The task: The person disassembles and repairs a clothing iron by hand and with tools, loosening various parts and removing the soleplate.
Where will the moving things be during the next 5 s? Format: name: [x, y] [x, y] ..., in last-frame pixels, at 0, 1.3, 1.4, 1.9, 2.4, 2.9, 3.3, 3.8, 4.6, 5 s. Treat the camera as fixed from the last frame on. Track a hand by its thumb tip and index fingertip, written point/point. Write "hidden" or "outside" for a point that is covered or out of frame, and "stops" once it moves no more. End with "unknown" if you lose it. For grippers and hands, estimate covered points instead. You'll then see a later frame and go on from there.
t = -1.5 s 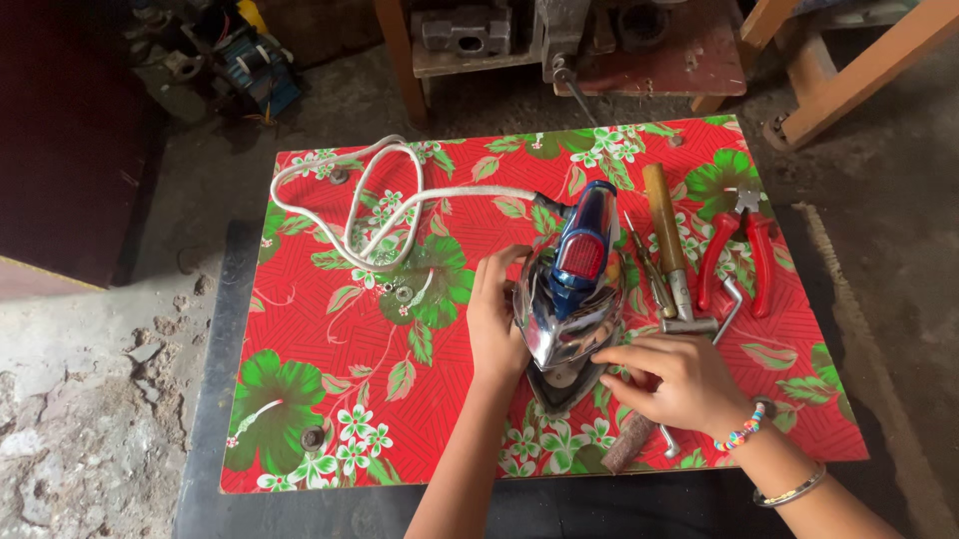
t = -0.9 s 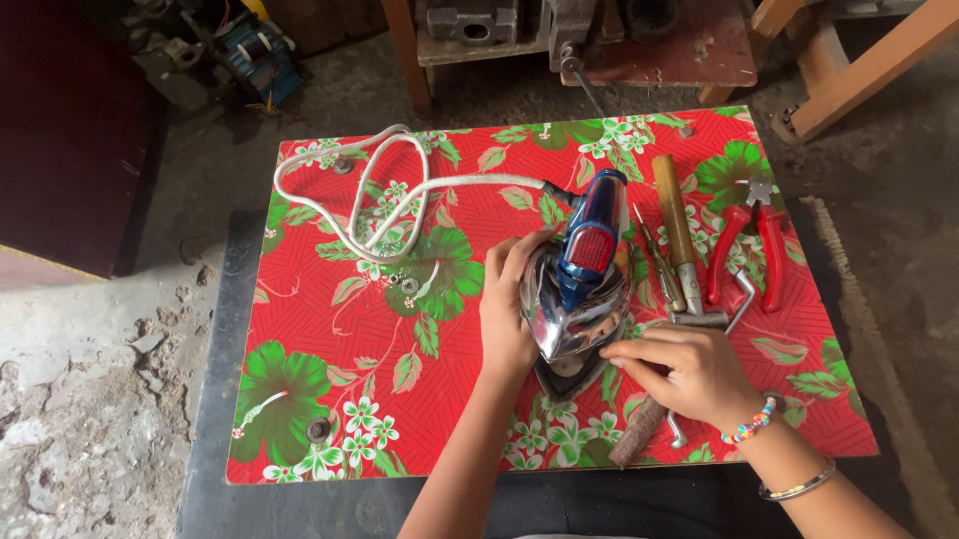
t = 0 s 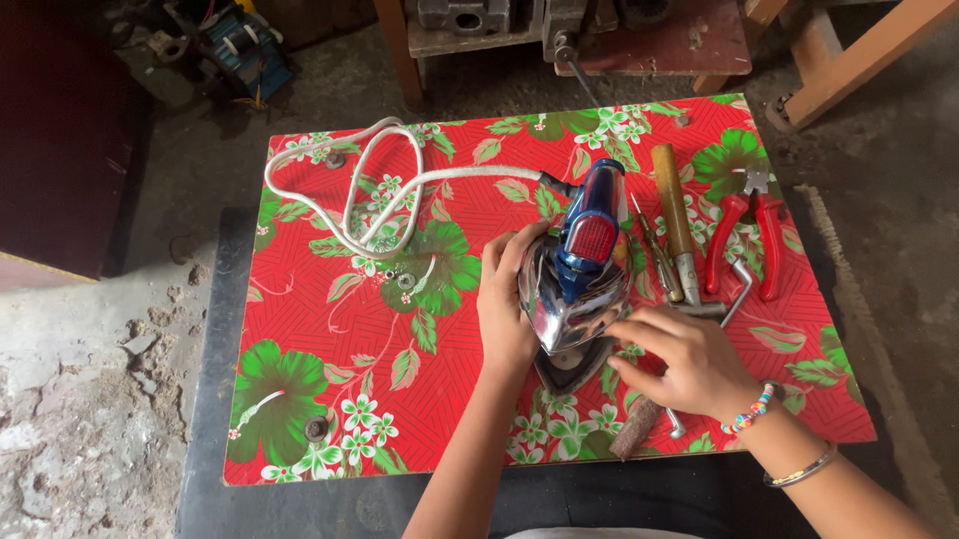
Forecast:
blue and chrome clothes iron: [577, 279] [579, 282] [578, 284] [580, 286] [595, 260] [610, 257] [621, 238] [613, 237] [606, 235] [604, 238]
silver offset ring wrench: [725, 322] [725, 322] [725, 322] [725, 322] [725, 322] [725, 322] [748, 352] [803, 357] [741, 321] [726, 312]
left hand: [550, 275]/[539, 225] [553, 277]/[540, 229] [553, 277]/[540, 230] [557, 272]/[541, 228] [544, 285]/[549, 234] [553, 280]/[574, 226] [569, 258]/[583, 198] [560, 249]/[569, 202] [559, 234]/[527, 183] [555, 236]/[535, 191]
right hand: [615, 361]/[613, 332] [611, 369]/[609, 343] [610, 368]/[609, 343] [549, 406]/[554, 372] [625, 379]/[623, 353] [727, 349]/[734, 335] [699, 352]/[747, 336] [771, 366]/[796, 296] [729, 342]/[695, 289] [711, 337]/[674, 279]

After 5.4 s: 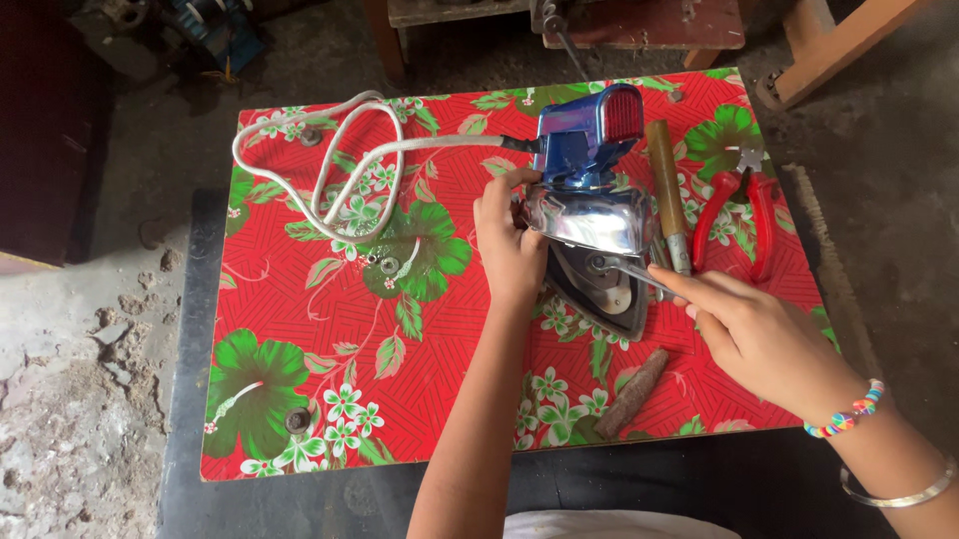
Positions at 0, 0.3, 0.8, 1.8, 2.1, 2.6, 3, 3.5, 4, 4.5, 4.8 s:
silver offset ring wrench: [710, 304] [708, 287] [715, 235] [681, 327] [680, 326] [683, 323] [705, 285] [693, 217] [669, 336] [745, 280] [699, 261]
right hand: [691, 314]/[649, 261] [692, 307]/[647, 261] [711, 252]/[642, 234] [690, 369]/[670, 302] [696, 367]/[685, 316] [694, 364]/[674, 303] [727, 324]/[690, 284] [748, 202]/[653, 219] [686, 368]/[666, 316] [727, 296]/[732, 268] [599, 278]/[612, 255]

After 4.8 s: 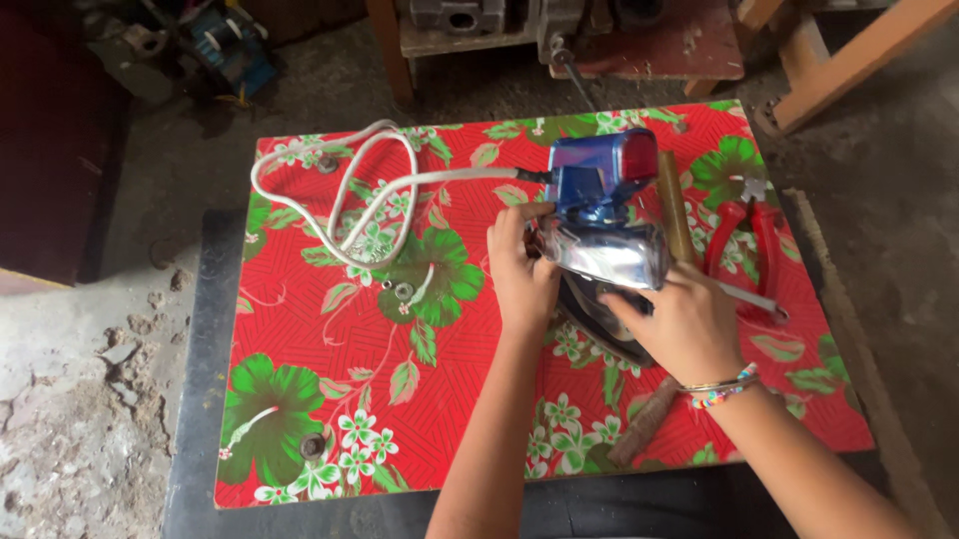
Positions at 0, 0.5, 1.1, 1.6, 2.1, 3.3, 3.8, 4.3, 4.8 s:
silver offset ring wrench: [701, 283] [701, 283] [692, 276] [706, 292] [740, 302] [700, 249] [688, 328] [693, 227] [781, 258]
right hand: [606, 298]/[619, 275] [607, 291]/[610, 271] [671, 277]/[671, 243] [698, 294]/[697, 251] [710, 315]/[674, 281] [684, 276]/[669, 270] [658, 335]/[631, 282] [679, 246]/[659, 257] [750, 266]/[730, 241]

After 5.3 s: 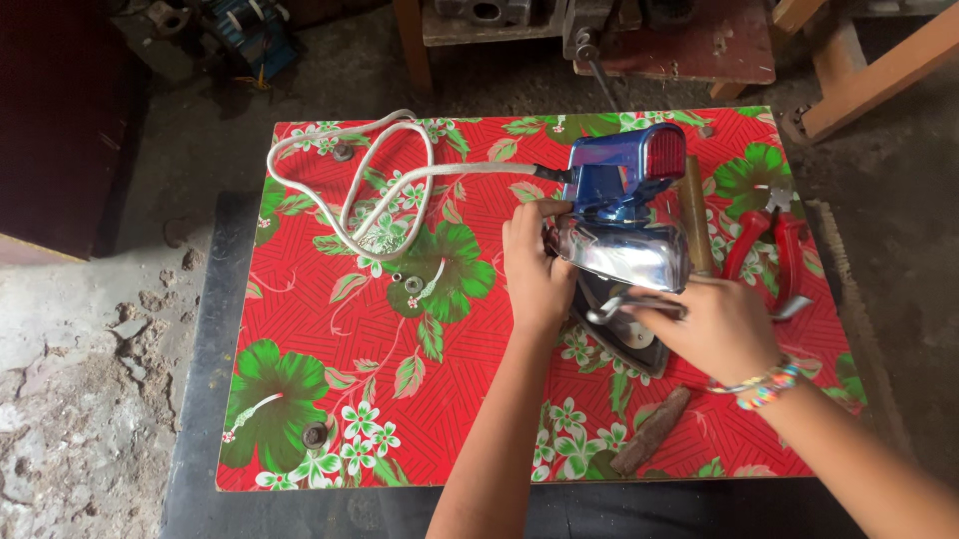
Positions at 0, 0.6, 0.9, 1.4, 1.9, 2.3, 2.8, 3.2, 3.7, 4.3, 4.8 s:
silver offset ring wrench: [697, 310] [679, 306] [748, 324] [732, 338] [699, 245] [750, 295] [763, 343] [770, 344] [714, 385] [721, 372] [738, 360]
right hand: [641, 314]/[647, 295] [631, 312]/[629, 289] [683, 323]/[683, 295] [671, 327]/[659, 290] [684, 266]/[658, 267] [767, 365]/[748, 341] [780, 344]/[792, 353] [762, 342]/[766, 353] [700, 408]/[702, 413] [729, 388]/[725, 397] [779, 443]/[738, 371]

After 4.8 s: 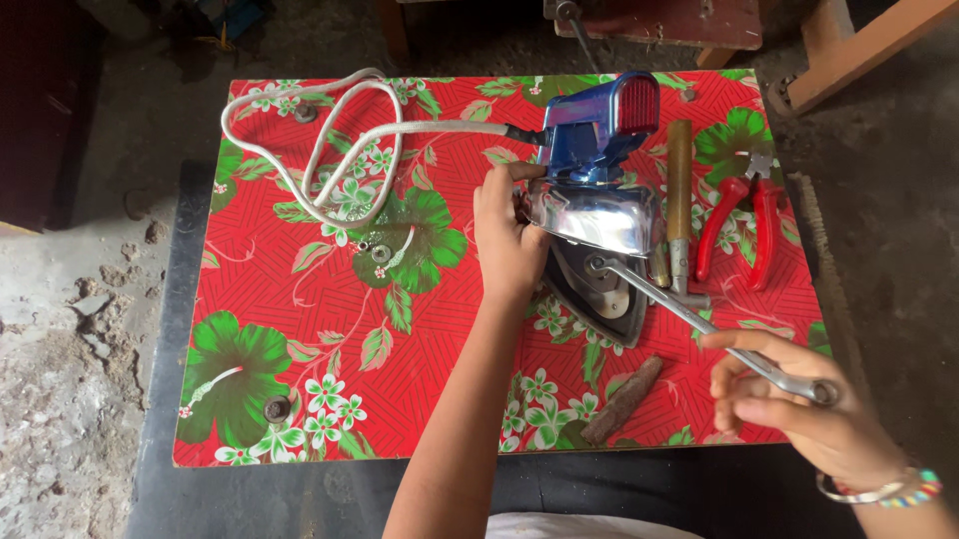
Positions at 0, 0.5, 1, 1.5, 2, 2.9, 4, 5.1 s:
blue and chrome clothes iron: [595, 208] [599, 210] [598, 200] [599, 206] [599, 219] [599, 234] [603, 235] [609, 233]
silver offset ring wrench: [710, 331] [720, 306] [716, 293] [716, 313] [720, 298] [712, 302] [698, 229] [709, 280]
left hand: [537, 225]/[536, 176] [543, 217]/[540, 170] [542, 202]/[540, 170] [544, 193]/[537, 169] [532, 182]/[530, 161] [556, 196]/[553, 166] [564, 192]/[558, 167] [565, 196]/[562, 166]
right hand: [745, 412]/[709, 341] [745, 325]/[713, 278] [749, 325]/[710, 284] [731, 338]/[701, 291] [730, 324]/[700, 279] [726, 329]/[682, 275] [709, 232]/[696, 215] [589, 284]/[589, 251]

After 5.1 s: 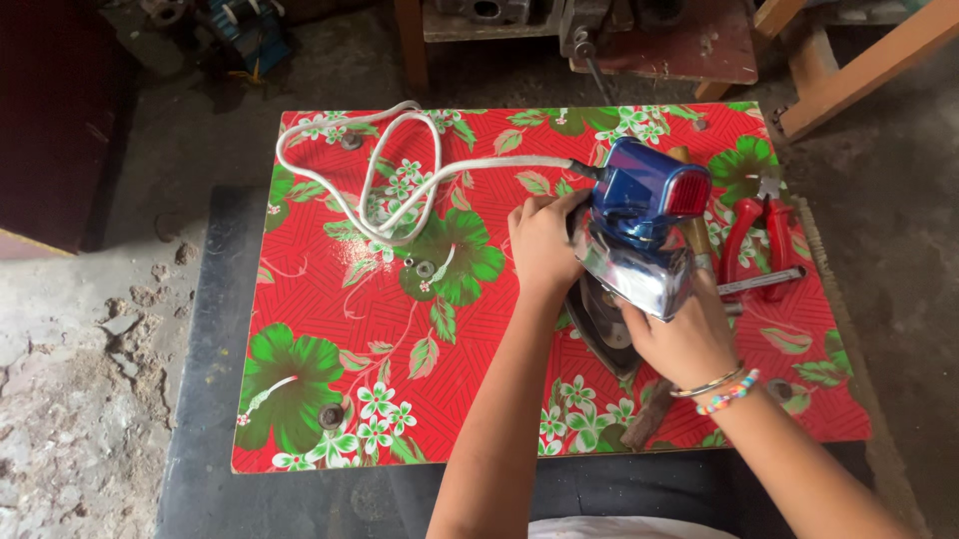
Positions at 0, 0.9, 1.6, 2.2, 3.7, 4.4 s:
right hand: [620, 297]/[620, 266] [633, 310]/[615, 283] [618, 305]/[610, 290] [624, 307]/[627, 275] [612, 303]/[633, 270] [617, 304]/[627, 280]

